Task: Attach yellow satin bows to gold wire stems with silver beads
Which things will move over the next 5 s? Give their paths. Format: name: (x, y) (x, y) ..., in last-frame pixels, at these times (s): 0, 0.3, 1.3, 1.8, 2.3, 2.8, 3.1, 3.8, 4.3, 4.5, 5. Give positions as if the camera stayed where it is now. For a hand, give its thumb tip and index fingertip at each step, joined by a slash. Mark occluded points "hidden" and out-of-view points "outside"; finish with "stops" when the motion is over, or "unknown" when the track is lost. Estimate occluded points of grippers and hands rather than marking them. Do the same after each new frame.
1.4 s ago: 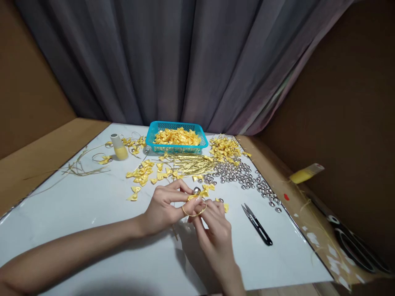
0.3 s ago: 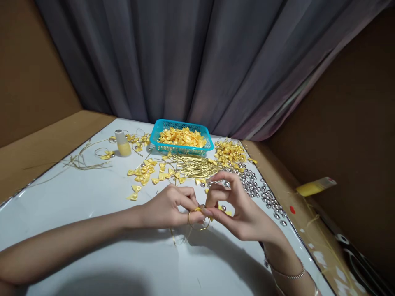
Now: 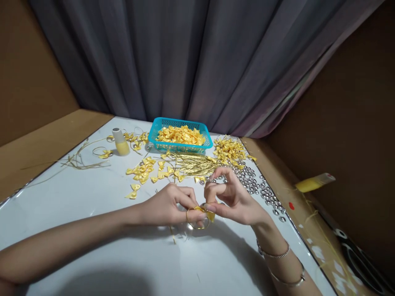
yellow satin bow with gold loop and silver bead: (201, 211) (200, 211) (204, 212) (204, 210) (203, 210) (204, 207) (202, 208) (200, 207) (199, 210) (197, 206) (197, 203)
left hand: (203, 218)/(205, 223) (203, 220)/(206, 225) (204, 218)/(206, 225) (205, 216)/(208, 222) (203, 215)/(206, 222) (204, 215)/(206, 220) (203, 215)/(206, 221) (203, 214)/(207, 221) (202, 216)/(209, 224) (201, 210)/(204, 217) (200, 204)/(200, 212)
right hand: (208, 207)/(214, 182) (204, 215)/(213, 210) (205, 206)/(223, 216) (206, 203)/(220, 214) (203, 200)/(217, 218) (208, 199)/(223, 217) (204, 200)/(223, 217) (203, 213)/(224, 224) (200, 210)/(218, 224) (200, 201)/(219, 218) (202, 183)/(216, 198)

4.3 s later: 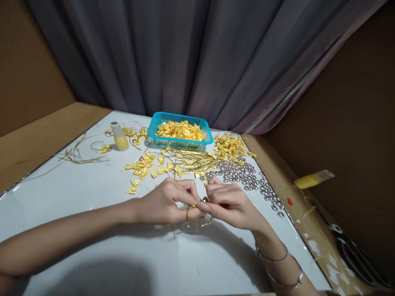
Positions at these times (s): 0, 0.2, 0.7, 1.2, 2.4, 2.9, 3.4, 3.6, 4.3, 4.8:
yellow satin bow with gold loop and silver bead: (200, 206) (198, 201) (198, 199) (196, 214) (198, 214) (199, 217) (199, 217) (198, 214) (192, 196) (192, 190)
left hand: (203, 211)/(210, 219) (202, 205)/(205, 212) (200, 200)/(201, 207) (199, 218)/(198, 221) (196, 219)/(198, 225) (199, 224)/(200, 227) (200, 221)/(196, 227) (196, 216)/(191, 223) (192, 198)/(182, 207) (188, 193)/(185, 197)
right hand: (201, 205)/(219, 219) (201, 196)/(221, 213) (203, 179)/(217, 194) (235, 156)/(243, 169) (255, 153)/(259, 167) (252, 153)/(256, 168) (248, 154)/(250, 167) (234, 160)/(239, 166) (198, 204)/(202, 197) (197, 199)/(201, 194)

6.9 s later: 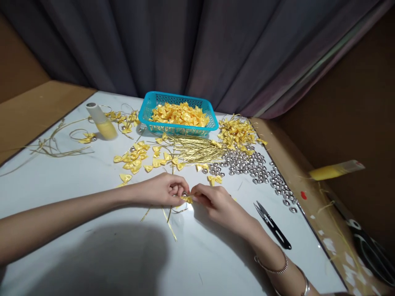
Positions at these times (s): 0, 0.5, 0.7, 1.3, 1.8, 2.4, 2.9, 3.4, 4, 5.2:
black thread snips: (273, 226) (273, 226) (273, 226) (273, 226) (273, 226) (273, 226) (273, 226) (273, 226) (273, 226) (266, 213)
left hand: (182, 202)/(187, 197) (184, 202)/(189, 203) (183, 202)/(190, 203) (180, 201)/(189, 204) (180, 202)/(185, 208) (180, 202)/(187, 207) (178, 201)/(183, 210) (188, 193)/(185, 198) (188, 190)/(185, 194) (193, 191)/(189, 195)
right hand: (199, 198)/(191, 201) (193, 196)/(194, 206) (195, 198)/(198, 209) (193, 197)/(201, 209) (187, 201)/(196, 214) (189, 197)/(196, 209) (186, 198)/(196, 210) (197, 180)/(199, 178) (191, 193)/(189, 199) (268, 218)/(265, 216)

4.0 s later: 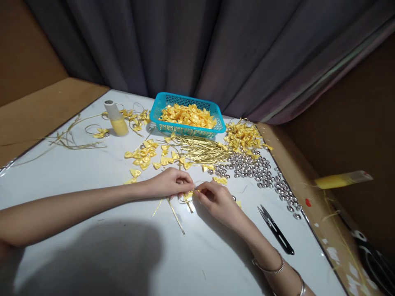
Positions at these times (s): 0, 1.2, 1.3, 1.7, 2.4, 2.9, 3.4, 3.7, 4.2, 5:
yellow satin bow with gold loop and silver bead: (189, 195) (189, 194) (189, 193) (188, 192) (187, 191) (190, 191) (189, 190) (190, 189) (193, 189) (197, 182)
black thread snips: (277, 231) (272, 216) (253, 217) (209, 198) (201, 196) (200, 192) (200, 192) (200, 192) (254, 214) (272, 226)
left hand: (196, 188)/(192, 193) (200, 190)/(196, 193) (201, 187)/(196, 192) (199, 182)/(195, 188) (201, 182)/(198, 186) (201, 180)/(198, 188) (201, 182)/(197, 189) (200, 182)/(195, 189) (191, 169)/(186, 171) (197, 186)/(194, 186)
right hand: (198, 191)/(196, 197) (273, 222)/(269, 219) (254, 213)/(248, 207) (205, 200)/(206, 203) (199, 196)/(200, 203) (198, 192)/(200, 200) (199, 190)/(199, 198) (198, 191)/(198, 200) (249, 212)/(250, 208) (208, 186)/(204, 192)

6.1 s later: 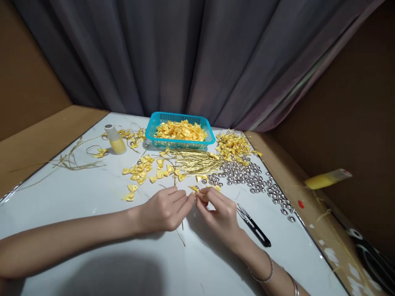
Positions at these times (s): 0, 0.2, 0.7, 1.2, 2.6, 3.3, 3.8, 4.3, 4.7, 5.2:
yellow satin bow with gold loop and silver bead: (196, 190) (197, 188) (194, 189) (186, 189) (186, 187) (190, 188) (193, 189) (190, 192) stops
left hand: (187, 204)/(196, 204) (193, 204)/(194, 207) (195, 197)/(200, 186) (186, 189)/(184, 192) (190, 182)/(188, 183) (192, 188)/(188, 194) (195, 188)/(195, 194) (195, 187)/(196, 193) (197, 188)/(194, 195) (197, 185)/(199, 195)
right hand: (201, 196)/(202, 210) (203, 194)/(206, 208) (198, 194)/(204, 189) (188, 203)/(194, 197) (210, 195)/(207, 195) (211, 198)/(211, 211) (212, 191)/(209, 198) (209, 190)/(203, 180) (202, 194)/(201, 187) (202, 190)/(204, 194)

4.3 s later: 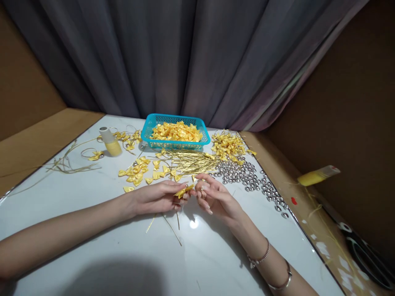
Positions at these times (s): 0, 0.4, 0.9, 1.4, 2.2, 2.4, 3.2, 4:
yellow satin bow with gold loop and silver bead: (184, 191) (185, 193) (187, 191) (192, 186) (194, 192) (194, 193) (195, 197) hidden
left hand: (189, 185)/(190, 192) (191, 187)/(189, 193) (191, 184)/(193, 194) (187, 188)/(187, 189) (190, 191)/(189, 192) (191, 194)/(192, 196) (190, 195)/(189, 201) (185, 220)/(179, 223)
right hand: (202, 188)/(197, 179) (196, 193)/(195, 186) (196, 188)/(198, 193) (202, 188)/(198, 188) (192, 200)/(194, 182) (191, 203)/(194, 184) (189, 203)/(191, 195) (232, 125)/(237, 129)

